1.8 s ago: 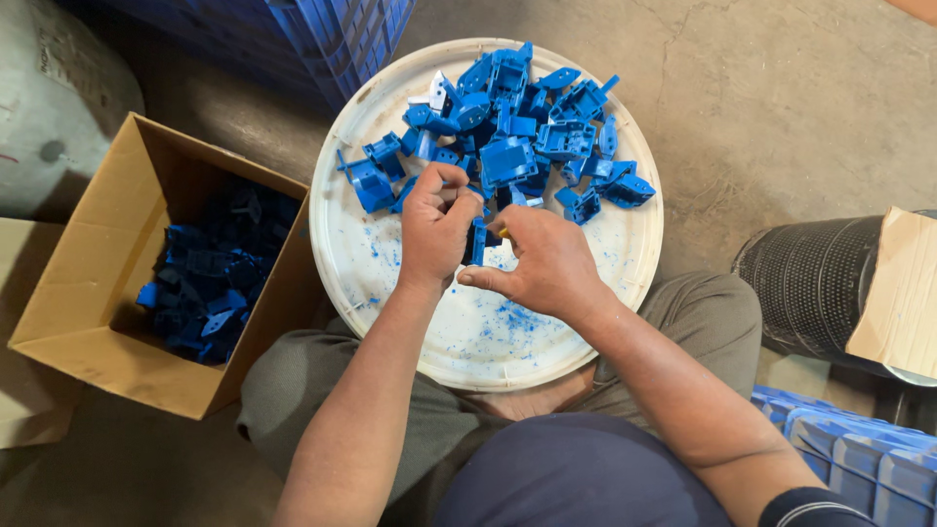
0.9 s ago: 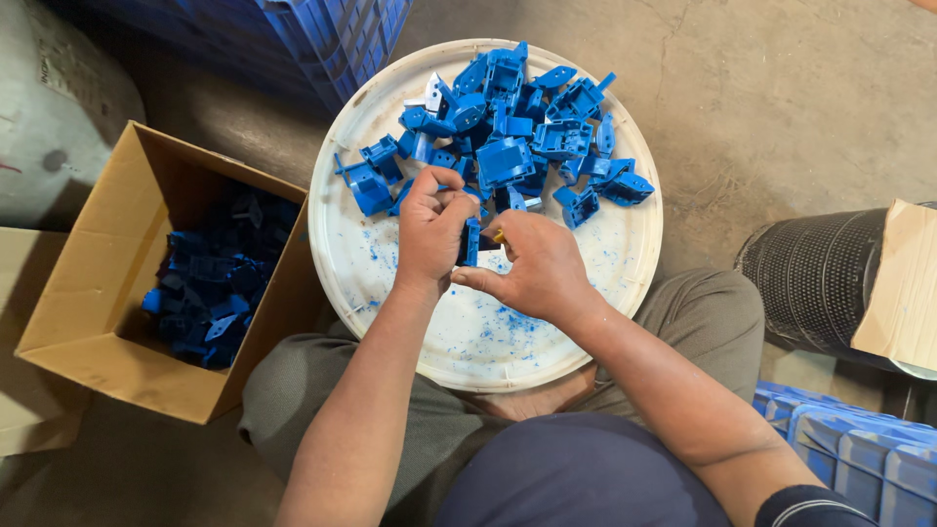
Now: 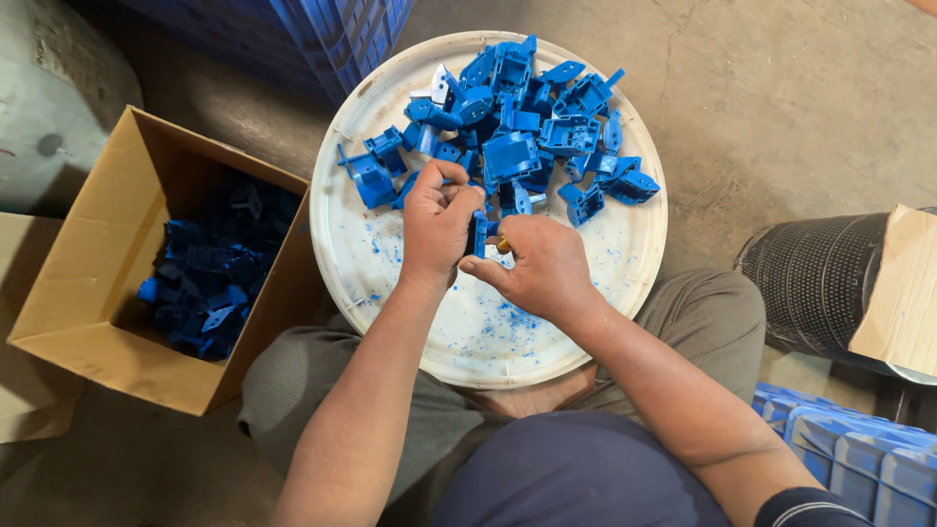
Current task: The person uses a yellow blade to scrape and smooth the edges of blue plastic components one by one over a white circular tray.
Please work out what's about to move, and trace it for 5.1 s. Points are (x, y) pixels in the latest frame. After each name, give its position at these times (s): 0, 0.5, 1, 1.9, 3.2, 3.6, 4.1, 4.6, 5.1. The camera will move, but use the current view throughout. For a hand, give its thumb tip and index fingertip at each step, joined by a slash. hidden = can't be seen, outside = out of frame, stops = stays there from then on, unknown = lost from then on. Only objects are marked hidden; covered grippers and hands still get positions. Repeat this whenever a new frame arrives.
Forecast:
blue plastic component: (477, 234) (478, 236) (481, 224) (487, 221) (489, 214) (492, 216) (497, 213) (488, 198) (492, 197)
yellow utility knife: (504, 246) (500, 256) (525, 224) (525, 211) (510, 227) (512, 231) (516, 235) (527, 218) (522, 227)
left hand: (478, 191)/(468, 183) (478, 190)/(465, 182) (467, 181)/(475, 185) (466, 175)/(491, 191) (479, 173)/(486, 210) (484, 172)/(482, 214) (488, 177)/(487, 201) (478, 197)/(479, 190) (484, 194)/(482, 190)
right hand: (460, 270)/(509, 254) (460, 270)/(511, 266) (496, 232)/(502, 224) (478, 252)/(515, 214) (465, 261)/(513, 236) (468, 262)/(516, 242) (488, 241)/(518, 248) (487, 236)/(524, 231) (488, 230)/(520, 239)

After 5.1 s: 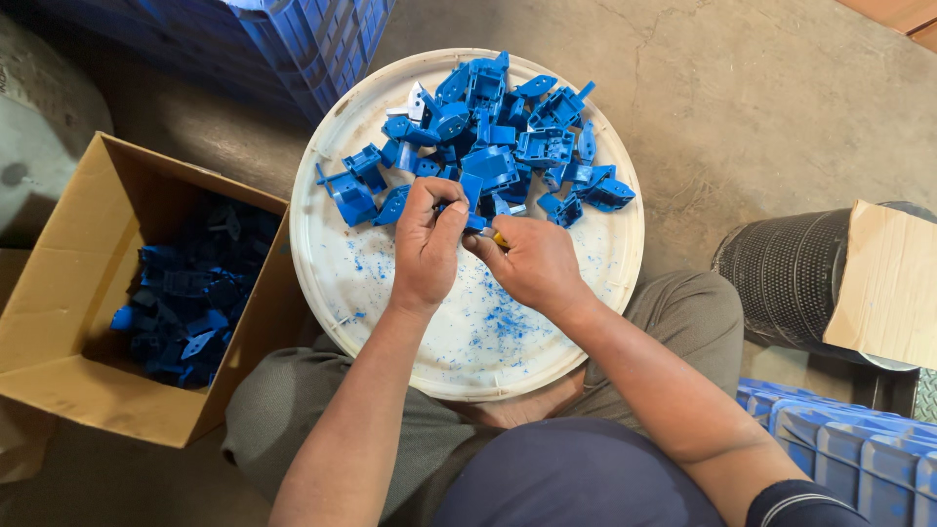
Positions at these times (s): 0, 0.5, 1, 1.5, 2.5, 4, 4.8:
blue plastic component: (468, 209) (460, 233) (458, 236) (462, 239) (464, 234) (463, 232) (448, 220)
yellow utility knife: (499, 237) (499, 243) (490, 240) (489, 239) (481, 257) (479, 250) (492, 241)
left hand: (460, 206)/(458, 202) (450, 190)/(448, 206) (438, 180)/(446, 206) (445, 183)/(452, 217) (444, 180)/(453, 214) (447, 181)/(456, 213) (400, 185)/(422, 193)
right hand: (466, 242)/(498, 249) (470, 257)/(486, 247) (459, 274)/(478, 242) (448, 292)/(482, 247) (447, 287)/(491, 263) (444, 281)/(484, 261) (455, 259)/(488, 258)

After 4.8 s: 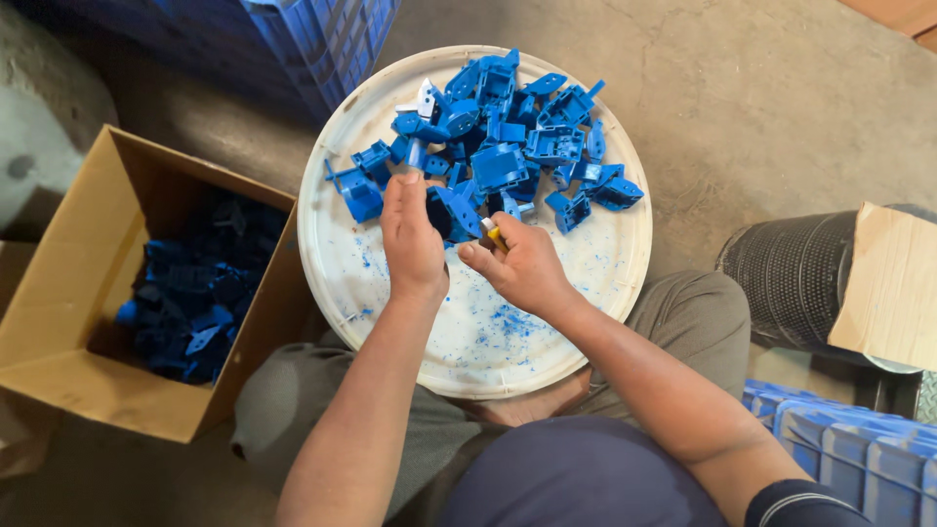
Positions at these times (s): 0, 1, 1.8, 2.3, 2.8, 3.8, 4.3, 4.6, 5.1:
blue plastic component: (454, 214) (463, 223) (456, 219) (465, 224) stops
yellow utility knife: (496, 236) (502, 204) (502, 238) (488, 240) (489, 241) (490, 246) (495, 246) (489, 245) (489, 255)
left hand: (408, 177)/(429, 186) (444, 169)/(457, 191) (430, 168)/(441, 199) (442, 171)/(451, 199) (443, 171)/(451, 199) (450, 173)/(454, 202) (450, 175)/(452, 202) (451, 176)/(453, 202) (458, 177)/(456, 203)
right hand: (460, 252)/(492, 253) (492, 201)/(502, 202) (477, 254)/(488, 236) (457, 261)/(480, 238) (459, 261)/(482, 239) (455, 270)/(483, 249) (458, 275)/(485, 256) (456, 271)/(481, 246) (459, 271)/(485, 260)

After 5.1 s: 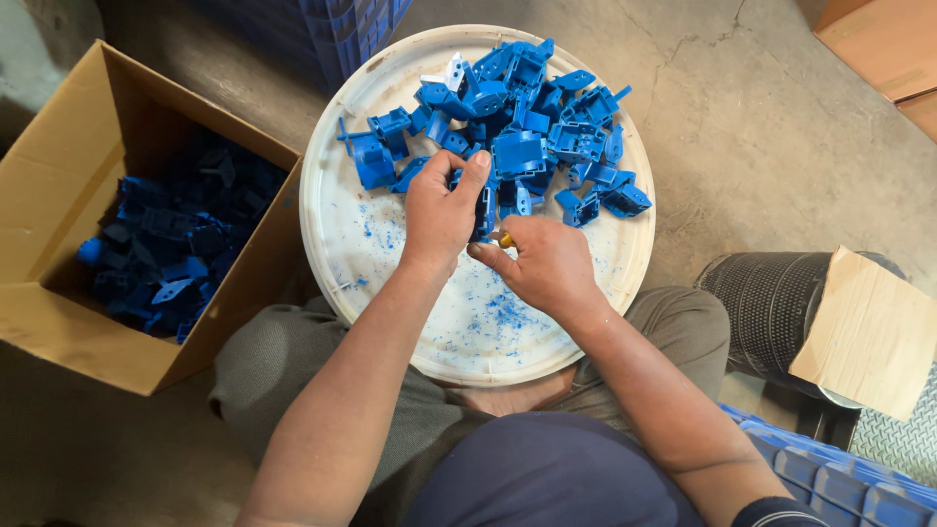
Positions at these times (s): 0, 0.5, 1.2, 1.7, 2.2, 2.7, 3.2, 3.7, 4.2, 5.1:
blue plastic component: (483, 211) (477, 215) (486, 207) (493, 207) (491, 202) (488, 200) (489, 199) (514, 201) (530, 205) (484, 205)
yellow utility knife: (505, 240) (512, 238) (515, 229) (513, 232) (515, 246) (537, 229) (527, 224) (541, 219) (541, 239) (506, 233)
left hand: (485, 155)/(477, 183) (477, 165)/(469, 182) (463, 144)/(473, 183) (479, 149)/(474, 193) (468, 146)/(474, 180) (452, 151)/(475, 167) (448, 160)/(485, 173) (501, 165)/(496, 179) (531, 204)/(504, 192) (478, 164)/(462, 190)
right hand: (473, 253)/(499, 245) (478, 253)/(500, 244) (480, 251)/(507, 231) (479, 249)/(517, 241) (484, 261)/(517, 260) (507, 240)/(514, 234) (501, 233)/(506, 228) (521, 211)/(515, 215) (538, 245)/(524, 219) (506, 246)/(513, 247)

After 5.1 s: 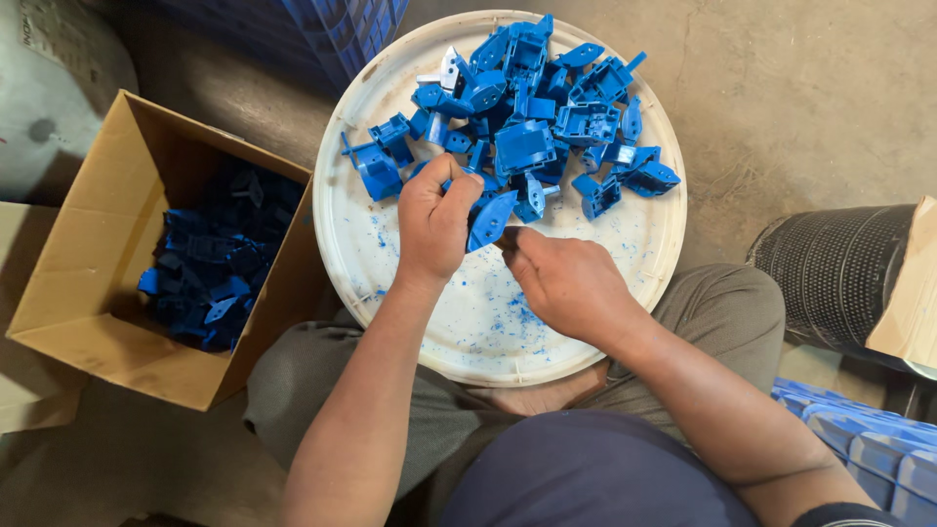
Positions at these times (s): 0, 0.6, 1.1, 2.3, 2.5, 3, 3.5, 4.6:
yellow utility knife: (511, 243) (490, 258) (507, 251) (501, 256) (506, 260) (510, 237) (502, 243) (510, 243)
left hand: (474, 176)/(461, 204) (473, 180)/(460, 204) (476, 174)/(471, 163) (484, 186)/(467, 203) (482, 184)/(464, 203) (475, 182)/(462, 201) stops
right hand: (512, 256)/(521, 255) (501, 281)/(506, 275) (515, 264)/(492, 247) (511, 270)/(490, 269) (506, 267)/(505, 281) (518, 259)/(517, 249) (512, 264)/(514, 253) (511, 260)/(513, 241)

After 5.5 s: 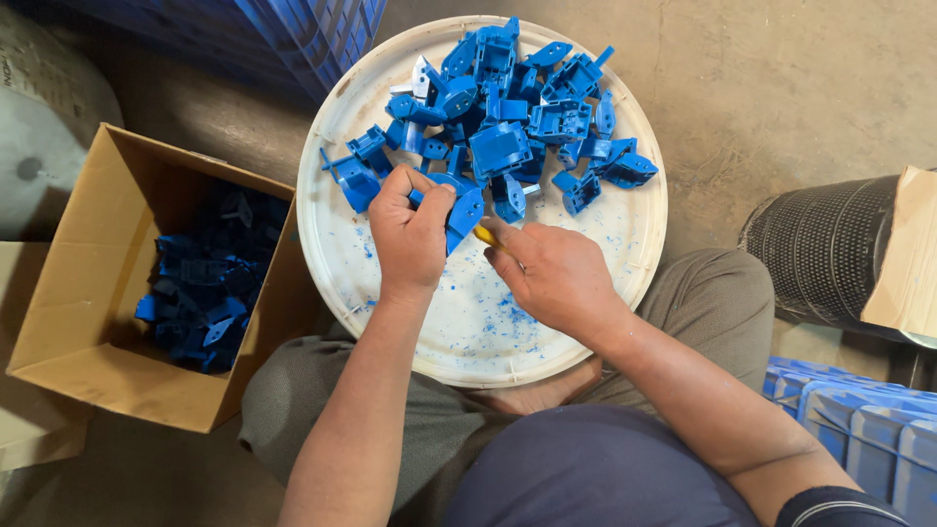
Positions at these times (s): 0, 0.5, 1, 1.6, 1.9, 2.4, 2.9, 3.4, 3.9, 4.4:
blue plastic component: (458, 209) (458, 210) (451, 211) (504, 266) (510, 291) (463, 287) (471, 293) (475, 295) (474, 287) (472, 287)
yellow utility knife: (485, 234) (480, 238) (525, 218) (542, 244) (551, 262) (540, 294) (501, 308) (499, 305) (501, 295) (499, 288)
left hand: (447, 187)/(435, 209) (445, 186)/(434, 210) (440, 186)/(428, 210) (500, 263)/(499, 229) (551, 314)/(522, 270) (500, 326)/(476, 265) (493, 331)/(490, 277) (495, 331)/(491, 282) (512, 316)/(486, 271) (516, 306)/(483, 268)
right hand: (491, 256)/(485, 225) (485, 257)/(493, 246) (522, 237)/(506, 234) (517, 260)/(514, 270) (539, 265)/(527, 280) (551, 303)/(526, 293) (512, 316)/(506, 299) (509, 316)/(507, 297) (519, 307)/(506, 285) (519, 303)/(504, 278)

